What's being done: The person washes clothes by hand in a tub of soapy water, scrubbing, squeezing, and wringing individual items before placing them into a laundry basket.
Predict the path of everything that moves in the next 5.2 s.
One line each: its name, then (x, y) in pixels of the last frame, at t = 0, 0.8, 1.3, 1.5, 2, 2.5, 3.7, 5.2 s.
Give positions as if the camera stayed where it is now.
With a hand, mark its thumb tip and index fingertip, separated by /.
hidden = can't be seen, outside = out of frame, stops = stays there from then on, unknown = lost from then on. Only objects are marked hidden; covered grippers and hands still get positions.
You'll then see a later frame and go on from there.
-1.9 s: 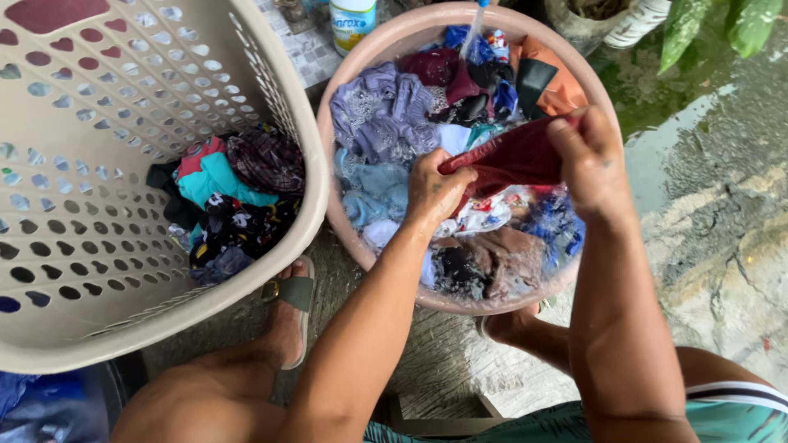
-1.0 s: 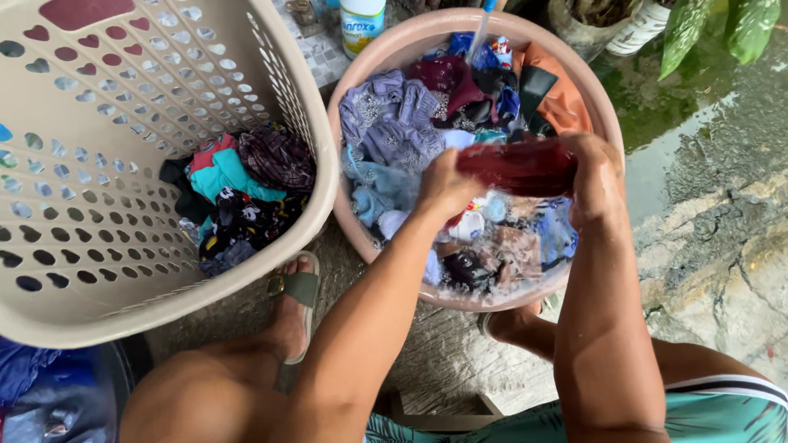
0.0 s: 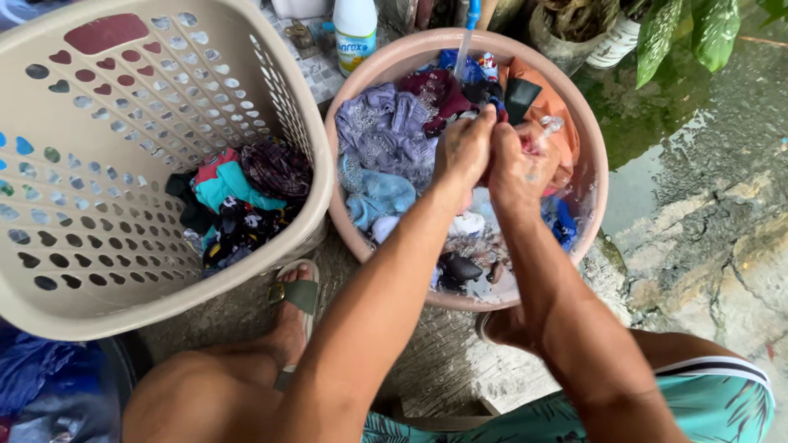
dark red cloth: (495, 150) (481, 170) (480, 126) (434, 105) (216, 195) stops
white patterned cloth: (468, 223) (468, 223) (468, 223) (468, 223) (468, 223) (468, 223) (488, 187) (447, 213)
left hand: (492, 109)/(500, 127) (513, 127)/(511, 142) (466, 79)/(477, 99) (382, 61)/(398, 101) (184, 95)/(167, 87) (412, 147)/(402, 139) (456, 162)/(471, 177) (458, 197)/(429, 199)
right hand: (506, 126)/(502, 146) (464, 167)/(487, 169) (484, 145)/(484, 123) (413, 131)/(412, 103) (225, 157)/(207, 118) (415, 148)/(414, 137) (491, 170)/(489, 168) (434, 232)/(441, 221)

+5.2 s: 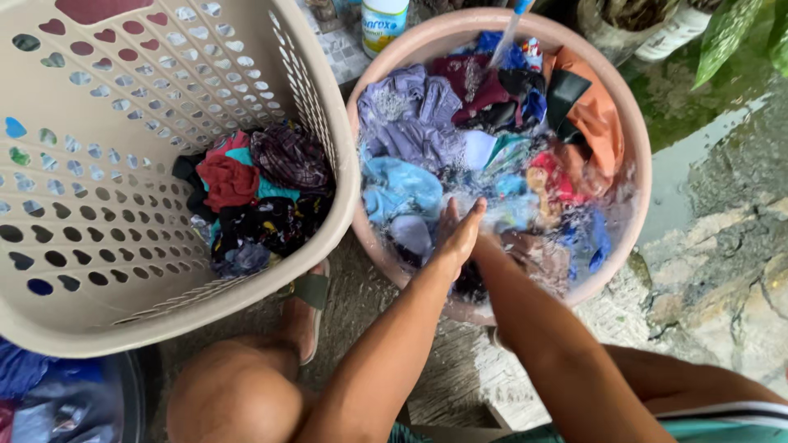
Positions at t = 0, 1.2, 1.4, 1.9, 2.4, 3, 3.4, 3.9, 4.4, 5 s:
white patterned cloth: (465, 209) (537, 133) (548, 136) (503, 188) (491, 114) (233, 102) (246, 158) (258, 210) stops
plain light blue cloth: (401, 190) (401, 190) (401, 190) (401, 190) (401, 190) (401, 190) (401, 190) (401, 190) (477, 193) (469, 221)
left hand: (484, 198)/(450, 195) (575, 132)/(537, 143) (542, 102)/(540, 133) (532, 155)/(530, 196) (458, 85)/(499, 127) (157, 161)/(67, 84) (255, 152)/(236, 124) (452, 187)/(452, 172) (502, 164)/(496, 165) (466, 217)/(447, 211)
right hand: (449, 229)/(457, 216) (584, 129)/(562, 138) (557, 123)/(559, 143) (483, 197)/(508, 209) (487, 177)/(488, 114) (182, 193)/(145, 123) (260, 153)/(243, 128) (465, 183)/(459, 172) (473, 202)/(474, 177) (461, 231)/(464, 218)

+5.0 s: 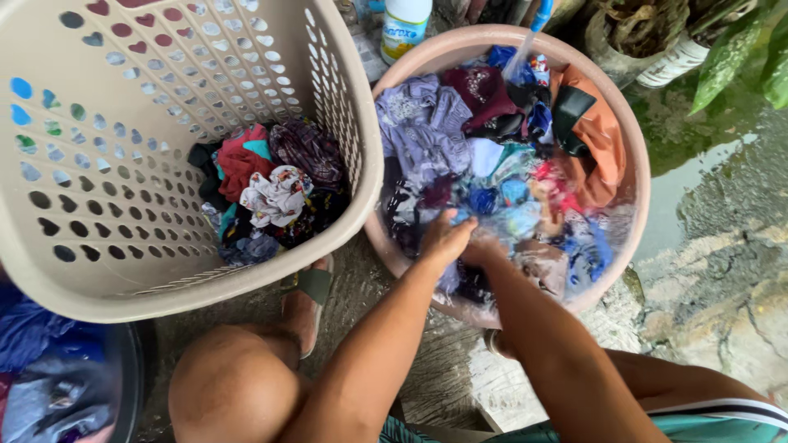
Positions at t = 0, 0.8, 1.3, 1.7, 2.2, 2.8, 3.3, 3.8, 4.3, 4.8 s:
plain light blue cloth: (474, 224) (499, 194) (477, 219) (508, 174) (532, 162) (526, 162) (486, 201) (278, 77) (268, 160) (268, 160)
left hand: (473, 218)/(454, 212) (476, 152)/(490, 165) (468, 198)/(445, 198) (537, 165)/(533, 165) (515, 136)/(525, 136) (542, 169)/(544, 192) (507, 145)/(513, 166) (160, 5)/(181, 23) (470, 154)/(464, 146) (482, 265)/(477, 228)
right hand: (464, 234)/(467, 223) (502, 184)/(507, 182) (463, 225)/(459, 229) (551, 168)/(524, 171) (523, 139)/(538, 164) (493, 226)/(509, 239) (476, 237)/(490, 223) (248, 162)/(224, 105) (455, 154)/(445, 144) (540, 224)/(574, 205)

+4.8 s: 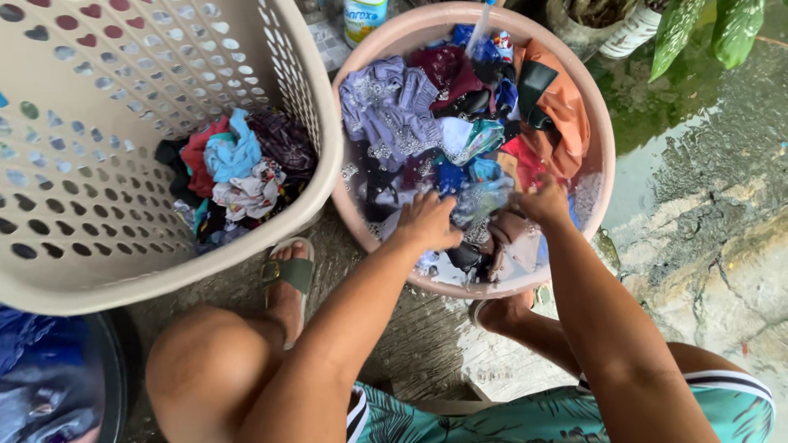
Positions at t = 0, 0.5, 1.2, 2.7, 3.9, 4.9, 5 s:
blue printed cloth: (483, 199) (459, 197) (491, 160) (455, 191) (458, 206) (443, 207) (440, 205)
left hand: (455, 240)/(448, 205) (445, 229)/(434, 186) (451, 162)/(438, 147) (453, 185)/(434, 179) (452, 190)/(426, 183) (433, 178)/(418, 187) (447, 185)/(416, 188)
right hand: (511, 197)/(542, 175) (470, 192)/(475, 194) (492, 155)/(501, 134) (438, 229)/(439, 215) (425, 230)/(424, 219) (426, 222)/(428, 206) (409, 232)/(413, 194)

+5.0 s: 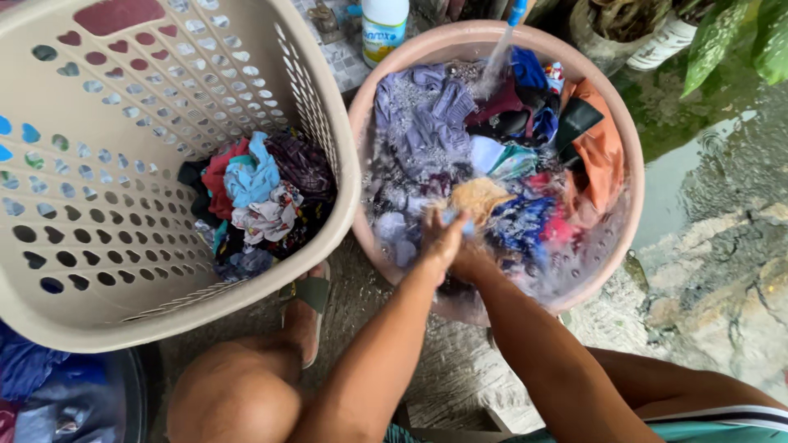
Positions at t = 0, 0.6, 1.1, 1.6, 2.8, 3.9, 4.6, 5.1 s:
blue printed cloth: (457, 223) (502, 183) (501, 154) (522, 154) (439, 85) (309, 156) stops
small tan cloth: (479, 197) (479, 197) (479, 197) (479, 197) (479, 197) (479, 197) (459, 217) (516, 195)
left hand: (466, 209)/(433, 208) (507, 163)/(502, 164) (532, 151)/(510, 147) (524, 135)/(539, 144) (393, 104)/(376, 66) (485, 194)/(483, 168) (437, 195)/(444, 205) (501, 179)/(488, 196)
right hand: (425, 254)/(430, 214) (543, 180)/(521, 174) (544, 160)/(508, 162) (517, 156)/(537, 165) (430, 155)/(439, 93) (496, 184)/(492, 176) (458, 206)/(452, 200) (517, 183)/(516, 191)

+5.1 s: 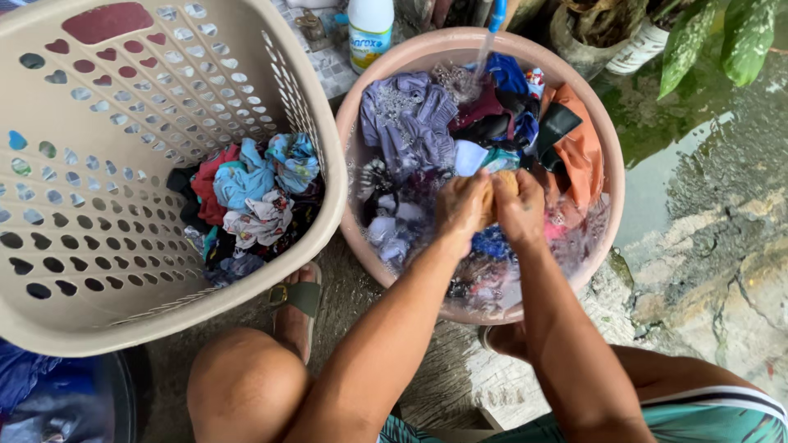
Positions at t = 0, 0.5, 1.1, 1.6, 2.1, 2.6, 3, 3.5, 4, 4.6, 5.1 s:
small tan cloth: (495, 192) (450, 207) (417, 201) (417, 201) (417, 201) (417, 201) (417, 201) (417, 201) (417, 201) hidden hidden
orange garment with dark waistband: (571, 145) (568, 151) (551, 160) (534, 157) (448, 210) (458, 210) (506, 170) (434, 202) (446, 223) (499, 189) (471, 229)
left hand: (484, 179)/(472, 196) (483, 212)/(464, 191) (500, 185)/(495, 155) (505, 147)/(497, 118) (435, 259)/(426, 235) (419, 183)/(433, 194) (495, 125)/(506, 120) (453, 242)/(436, 200) (440, 257)/(440, 219) (498, 178)/(494, 146) (430, 266)/(432, 219)
right hand: (499, 183)/(499, 191) (517, 200)/(542, 191) (591, 136)/(596, 150) (567, 154)/(579, 118) (448, 251)/(446, 229) (482, 192)/(471, 181) (518, 165)/(528, 138) (459, 229)/(449, 203) (451, 252)/(450, 239) (509, 202)/(505, 165) (451, 262)/(458, 233)

